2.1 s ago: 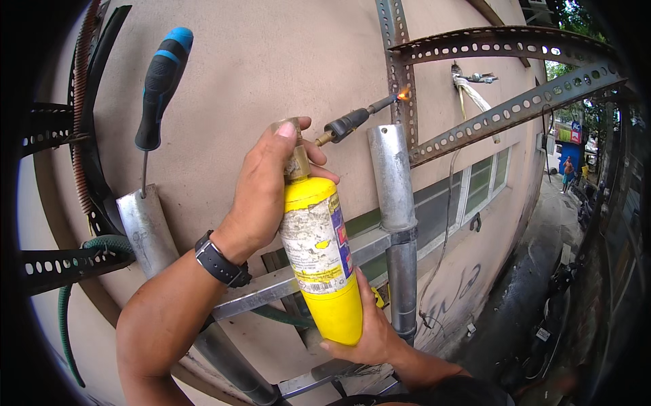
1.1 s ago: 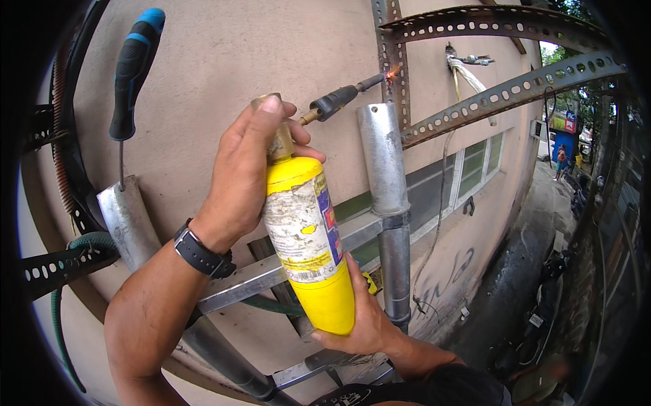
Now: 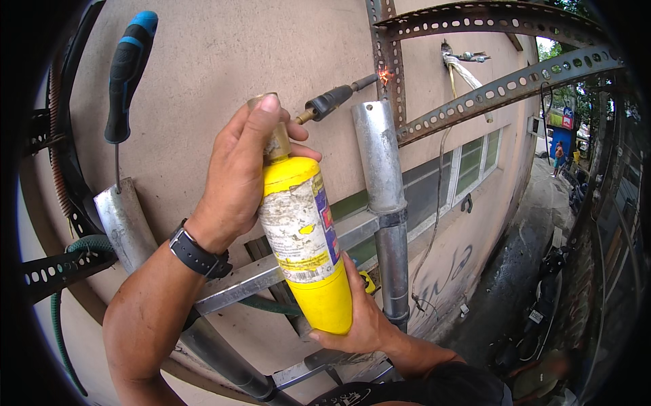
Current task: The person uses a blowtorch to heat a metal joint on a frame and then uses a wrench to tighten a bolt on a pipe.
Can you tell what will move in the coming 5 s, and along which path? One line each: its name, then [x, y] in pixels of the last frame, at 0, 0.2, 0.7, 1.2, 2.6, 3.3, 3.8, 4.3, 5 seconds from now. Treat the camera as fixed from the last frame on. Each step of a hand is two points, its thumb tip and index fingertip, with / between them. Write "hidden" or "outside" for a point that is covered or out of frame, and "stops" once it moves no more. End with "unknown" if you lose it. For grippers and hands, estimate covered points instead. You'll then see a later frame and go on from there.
left hand: [270, 96]/[292, 121] [269, 97]/[292, 117] [266, 100]/[290, 107] stops

